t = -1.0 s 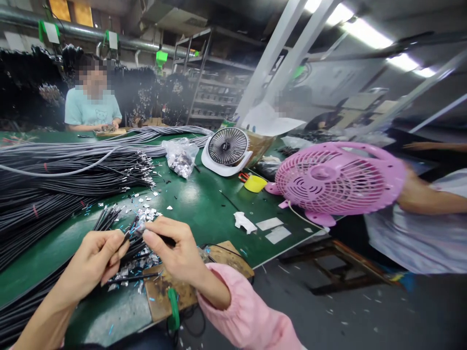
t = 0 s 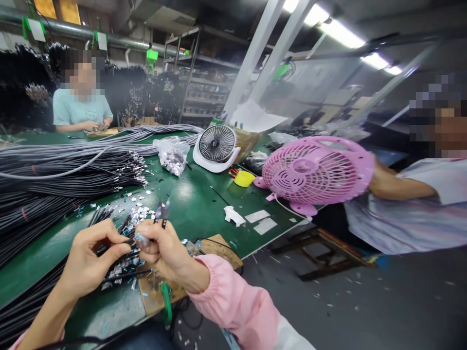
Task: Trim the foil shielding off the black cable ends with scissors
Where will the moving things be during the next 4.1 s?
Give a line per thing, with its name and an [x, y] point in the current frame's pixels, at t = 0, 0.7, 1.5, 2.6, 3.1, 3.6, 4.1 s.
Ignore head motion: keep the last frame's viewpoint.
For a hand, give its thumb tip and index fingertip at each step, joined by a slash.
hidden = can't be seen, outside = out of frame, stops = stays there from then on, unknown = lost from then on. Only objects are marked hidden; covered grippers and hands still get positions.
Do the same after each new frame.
small dark thread snips: [161, 218] [158, 228] [152, 219] [152, 238] stops
black cable: [115, 248] [110, 239] [111, 242] [102, 241] [104, 242] [108, 237] [109, 245]
left hand: [125, 240]/[116, 252] [125, 237]/[120, 247] [128, 237]/[124, 250] [110, 236]/[118, 235] [113, 235]/[120, 232] [113, 236]/[118, 241] [118, 234]/[101, 270]
right hand: [144, 218]/[156, 229] [136, 229]/[139, 242] [127, 232]/[136, 243] [132, 232]/[122, 250] [132, 231]/[128, 254] [133, 228]/[127, 241] [133, 230]/[136, 257]

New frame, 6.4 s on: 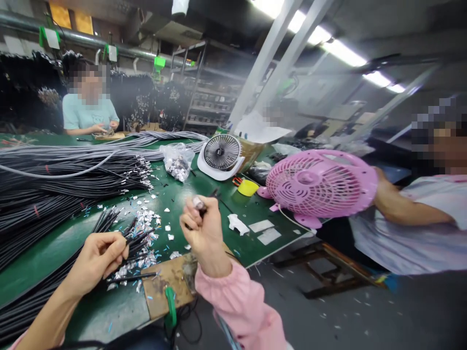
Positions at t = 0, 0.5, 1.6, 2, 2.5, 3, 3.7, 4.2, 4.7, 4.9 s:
small dark thread snips: [207, 203] [171, 231] [161, 233] [163, 232] [154, 226] [154, 236] [160, 237] [164, 235] [153, 238] [155, 240]
black cable: [115, 246] [120, 245] [120, 244] [109, 229] hidden hidden hidden hidden hidden hidden
left hand: [138, 239]/[126, 261] [141, 242]/[132, 253] [134, 238]/[130, 250] [110, 212]/[114, 227] [100, 220]/[101, 224] [125, 231]/[129, 233] [127, 237]/[133, 246] [130, 241]/[124, 262] [130, 232]/[122, 253] [131, 234]/[120, 258]
right hand: [177, 201]/[188, 217] [146, 228]/[147, 237] [137, 238]/[147, 244] [148, 229]/[154, 244] [139, 220]/[145, 240] [138, 230]/[140, 246] [141, 231]/[140, 242] [142, 233]/[143, 246] [130, 236]/[125, 226] [130, 235]/[124, 232]

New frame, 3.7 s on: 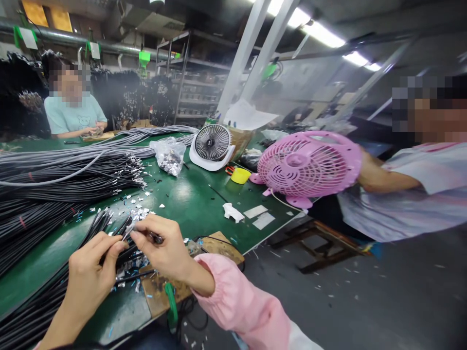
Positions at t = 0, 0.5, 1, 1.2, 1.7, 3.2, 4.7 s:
small dark thread snips: [153, 236] [157, 234] [146, 238] [148, 240] [148, 243] [159, 219] [146, 237]
black cable: [112, 246] [112, 248] [106, 246] [107, 247] [107, 250] [111, 248] [101, 248]
left hand: [119, 240]/[126, 248] [122, 244]/[117, 266] [119, 235]/[114, 257] [121, 237]/[113, 263] [115, 240]/[105, 273] [135, 243]/[129, 258] [114, 240]/[118, 233]
right hand: [132, 232]/[132, 244] [134, 234]/[135, 248] [121, 239]/[116, 228] [122, 238]/[115, 235] [121, 244]/[112, 243] [139, 216]/[139, 218] [128, 234]/[116, 234]

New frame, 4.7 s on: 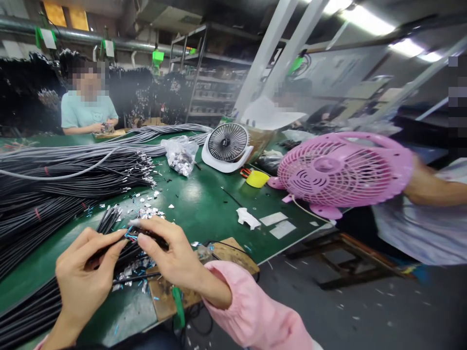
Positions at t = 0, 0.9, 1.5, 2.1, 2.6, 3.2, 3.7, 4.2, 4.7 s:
small dark thread snips: [155, 238] [160, 240] [161, 236] [162, 247] [165, 234] [164, 236] [167, 234] [164, 240] [166, 232]
black cable: [109, 246] [110, 246] [114, 248] [119, 251] [116, 245] stops
left hand: [122, 238]/[127, 232] [121, 237]/[122, 239] [129, 239]/[124, 264] [133, 244]/[132, 259] [132, 240]/[131, 252] [135, 243]/[137, 243] [127, 240]/[134, 251] [128, 240]/[140, 235] [130, 244]/[138, 226]
right hand: [137, 234]/[125, 233] [141, 233]/[136, 250] [136, 234]/[139, 237] [137, 230]/[146, 250] [146, 231]/[147, 243] [147, 237]/[151, 243] [143, 240]/[143, 249] [145, 237]/[145, 254] [142, 232]/[148, 246]

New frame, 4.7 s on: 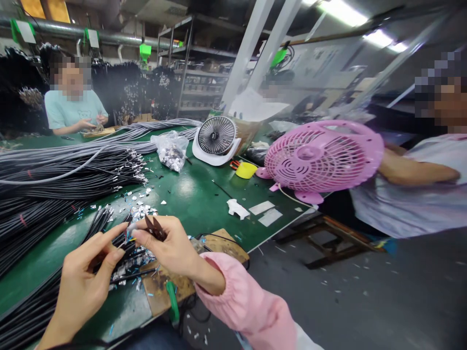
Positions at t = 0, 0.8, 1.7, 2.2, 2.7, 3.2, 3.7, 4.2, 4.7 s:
small dark thread snips: [155, 229] [150, 231] [152, 244] [154, 245] [153, 244] [153, 242] [151, 243] [155, 235] [149, 242]
black cable: [109, 248] [98, 251] [99, 259] [102, 253] [102, 256] [103, 256] [102, 251] [102, 249] [106, 254]
left hand: [119, 245]/[128, 226] [111, 245]/[116, 244] [110, 248]/[118, 246] [112, 247]/[119, 232] [111, 248]/[123, 238] [112, 246]/[121, 235] [109, 248]/[118, 249] [109, 243]/[106, 279] [119, 249]/[124, 263]
right hand: [132, 232]/[138, 245] [130, 227]/[120, 218] [124, 245]/[121, 258] [125, 247]/[124, 262] [129, 243]/[130, 266] [125, 247]/[128, 262] [120, 249]/[121, 249] [128, 233]/[125, 248] [127, 245]/[128, 252]

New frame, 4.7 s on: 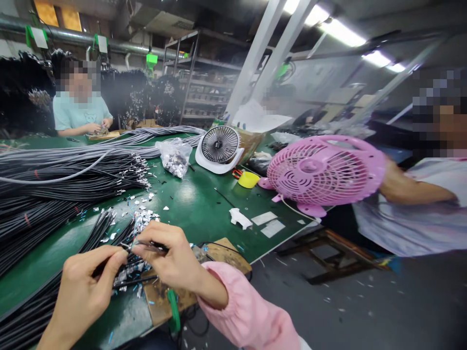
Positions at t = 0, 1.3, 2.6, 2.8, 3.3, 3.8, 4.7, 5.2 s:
small dark thread snips: [154, 247] [144, 274] [160, 231] [161, 231] [163, 230] [160, 234] [161, 225] [152, 240]
left hand: [124, 252]/[127, 267] [125, 242]/[115, 273] [123, 246]/[124, 252] [127, 247]/[127, 255] [125, 246]/[124, 254] [126, 243]/[130, 251] [127, 243]/[125, 249] [126, 239]/[125, 247]
right hand: [133, 249]/[133, 256] [130, 258]/[141, 271] [139, 236]/[157, 247] [141, 236]/[158, 247] [140, 233]/[136, 230] [140, 232]/[132, 237] [129, 234]/[133, 224] [134, 240]/[124, 230]

